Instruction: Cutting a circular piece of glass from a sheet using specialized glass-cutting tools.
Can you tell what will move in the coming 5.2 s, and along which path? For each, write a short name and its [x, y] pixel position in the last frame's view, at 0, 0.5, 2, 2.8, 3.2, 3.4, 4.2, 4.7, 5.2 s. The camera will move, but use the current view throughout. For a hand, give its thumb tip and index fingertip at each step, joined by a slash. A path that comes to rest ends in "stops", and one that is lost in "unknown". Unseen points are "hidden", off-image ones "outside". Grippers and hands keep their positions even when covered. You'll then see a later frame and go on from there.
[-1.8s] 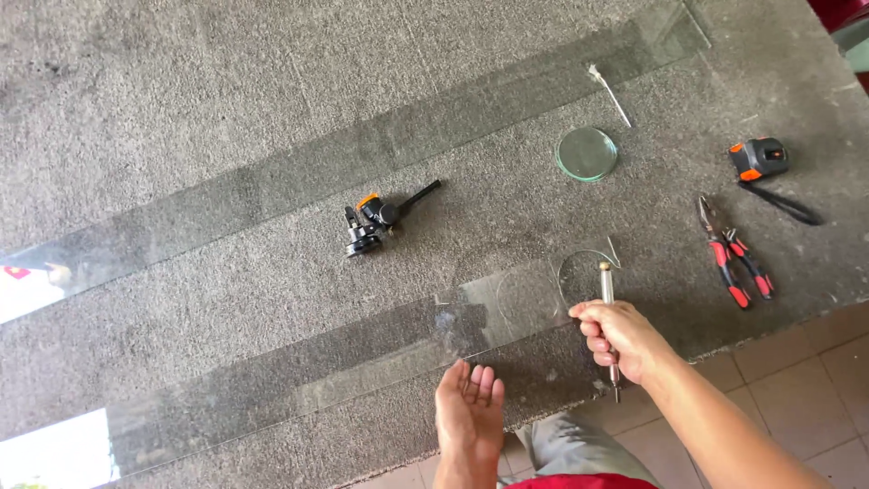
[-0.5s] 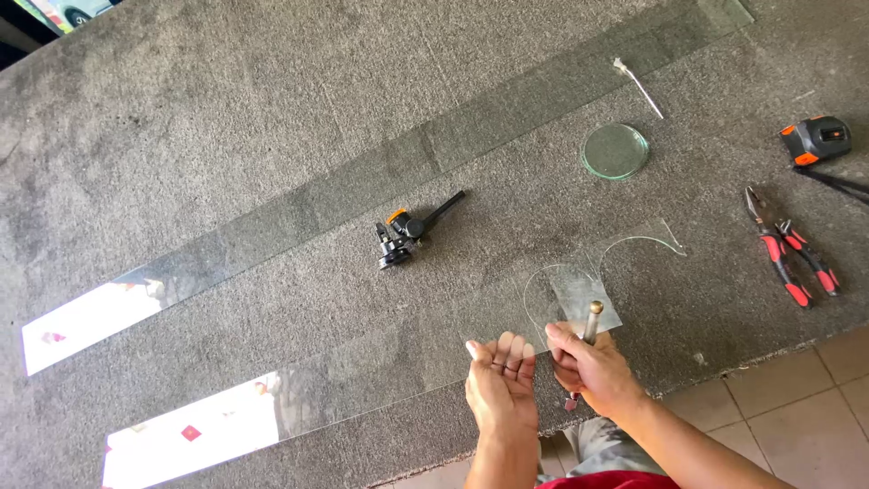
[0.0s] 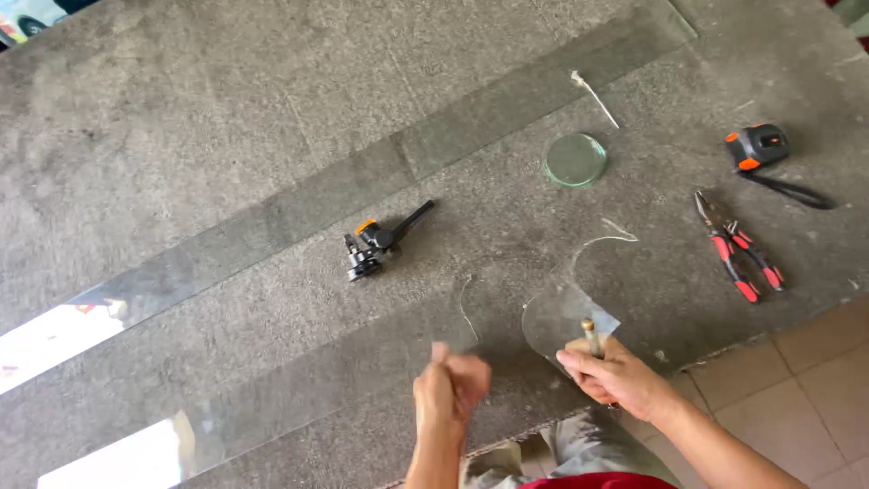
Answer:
pen-style glass cutter with brass cap: [597, 353] [658, 284] [653, 234] stops
red and black pliers: [735, 246] [735, 246] [610, 479] outside outside [610, 482] outside outside [605, 466]
round glass disc: [559, 322] [548, 349] [571, 383] [567, 381] [575, 384] [570, 382] [537, 372] [564, 372] [558, 378]
curved glass offcut: [581, 265] [535, 282] [579, 326] [578, 323] [590, 329] [581, 326] hidden hidden hidden
left hand: [436, 353]/[457, 366] [529, 344]/[533, 346] [566, 387]/[538, 344] [563, 380]/[538, 346] [604, 383]/[541, 346] [599, 384]/[537, 350] [551, 375]/[554, 359] [561, 377]/[557, 311] [559, 383]/[540, 304]
right hand: [568, 352]/[595, 375] [662, 290]/[659, 290] outside outside outside outside outside outside outside

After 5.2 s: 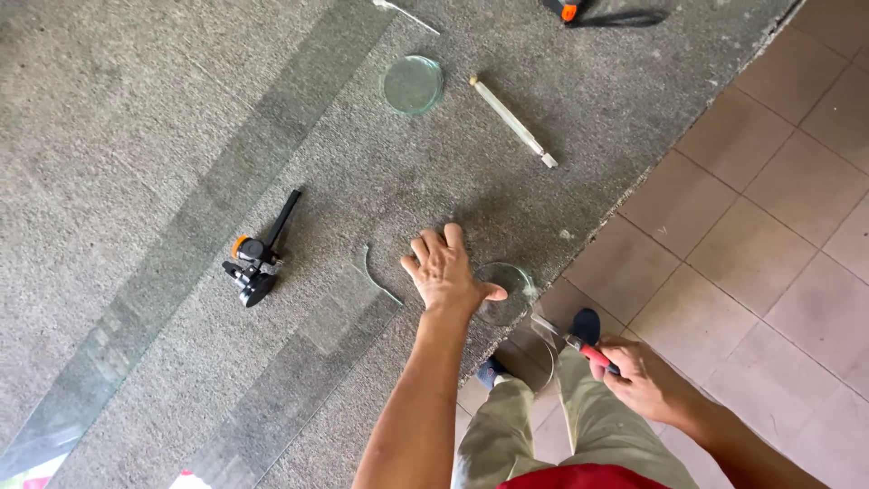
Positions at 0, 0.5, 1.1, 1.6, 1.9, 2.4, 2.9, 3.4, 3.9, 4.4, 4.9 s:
red and black pliers: [581, 346] [646, 369] [578, 366] [563, 353] [565, 355] [562, 355] [562, 356] [559, 354] [561, 359] [622, 320] [625, 98]
round glass disc: [500, 293] [498, 287] [498, 289] [497, 291] [498, 291] [497, 292] [498, 292] [494, 291] [494, 292] [496, 291] [432, 139]
left hand: [503, 296]/[451, 236] [505, 295]/[462, 249] [501, 291]/[453, 266] [502, 295]/[453, 267] [502, 295]/[454, 268] [501, 293]/[455, 269] [499, 293]/[454, 267] [497, 294]/[453, 269] [496, 293]/[450, 268] [495, 300]/[460, 272] [417, 143]/[403, 145]
right hand: [607, 374]/[604, 371] [662, 399]/[659, 396] [589, 397]/[582, 385] [574, 380]/[581, 379] [573, 377]/[583, 378] [576, 378]/[582, 379] [575, 381]/[579, 382] [574, 377]/[580, 377] [578, 377]/[582, 377] [624, 359]/[621, 352] [635, 142]/[648, 122]

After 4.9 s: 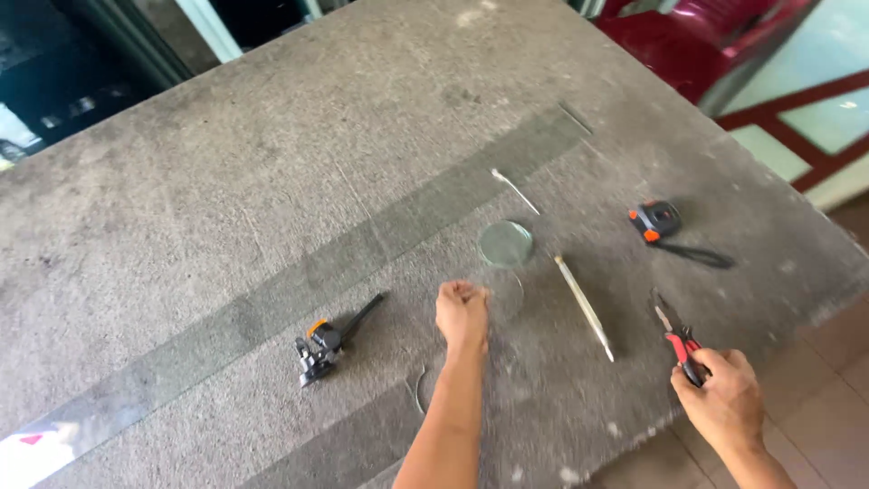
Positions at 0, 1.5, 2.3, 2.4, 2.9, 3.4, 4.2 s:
red and black pliers: [679, 342] hidden [638, 296] stops
black and orange circle glass cutter: [330, 340] [317, 352] [479, 443] [478, 441] [479, 444] [457, 481] [495, 418]
long glass strip with curved cut end: [339, 448] outside [291, 477] [318, 461] outside stops
round glass disc: [497, 295] [509, 248] stops
left hand: [484, 294]/[471, 291] [315, 428]/[251, 437] [453, 466]/[435, 411] [453, 463]/[434, 412] [469, 472]/[428, 420] outside/[426, 481] [476, 450]/[444, 406]
right hand: [675, 373]/[691, 362] [358, 340]/[362, 337] [531, 455]/[532, 439] [531, 448]/[529, 432] [533, 417]/[532, 402] [565, 439]/[563, 428] [551, 384]/[545, 375]

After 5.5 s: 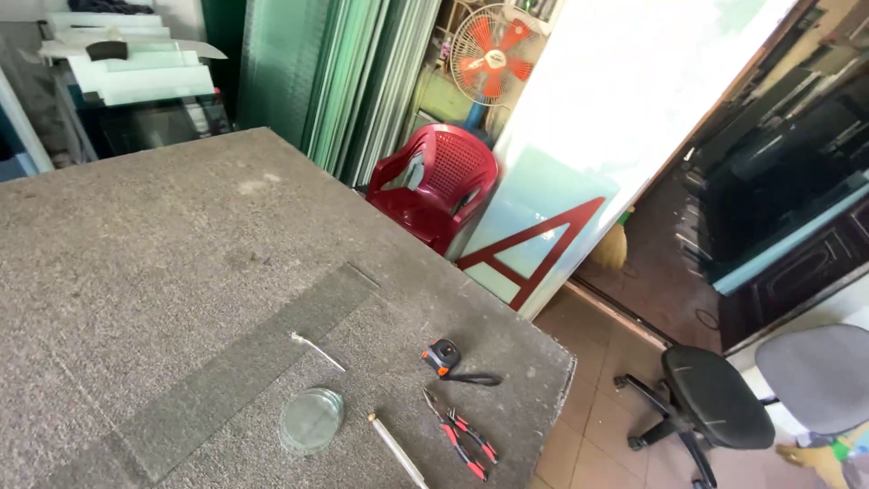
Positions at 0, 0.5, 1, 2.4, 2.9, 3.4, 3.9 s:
thin oil swab with white tip: [319, 350] [319, 350] [283, 351] outside outside outside outside

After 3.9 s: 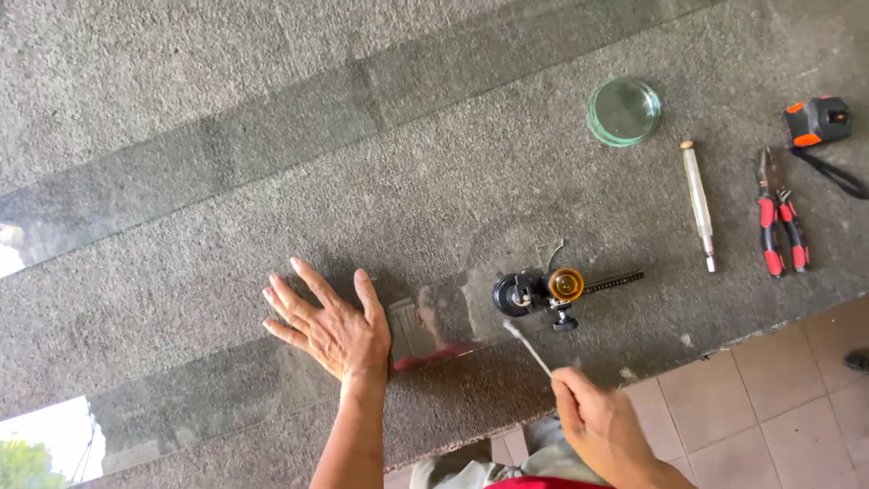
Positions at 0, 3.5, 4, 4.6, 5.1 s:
thin oil swab with white tip: [528, 348] hidden [615, 234] [587, 251] [586, 308]
left hand: [361, 273]/[292, 261] [562, 268]/[527, 245] [373, 276]/[295, 283] [384, 266]/[307, 270] [382, 264]/[304, 269]

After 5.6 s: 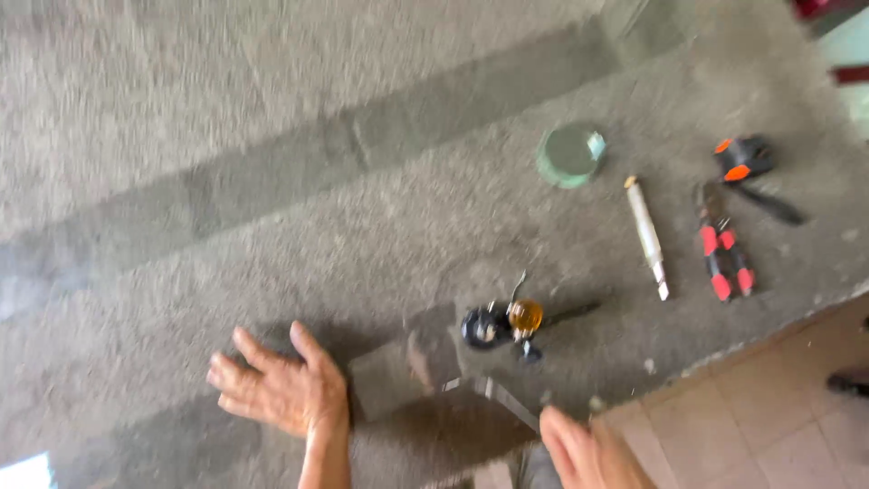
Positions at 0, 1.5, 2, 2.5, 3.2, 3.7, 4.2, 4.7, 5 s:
black and orange circle glass cutter: [519, 322] hidden hidden [519, 384] [396, 379] [401, 403] [405, 401] [474, 290] [515, 306]
thin oil swab with white tip: [512, 403] [573, 167] stops
right hand: [553, 427]/[552, 420] [582, 354]/[590, 350] unknown

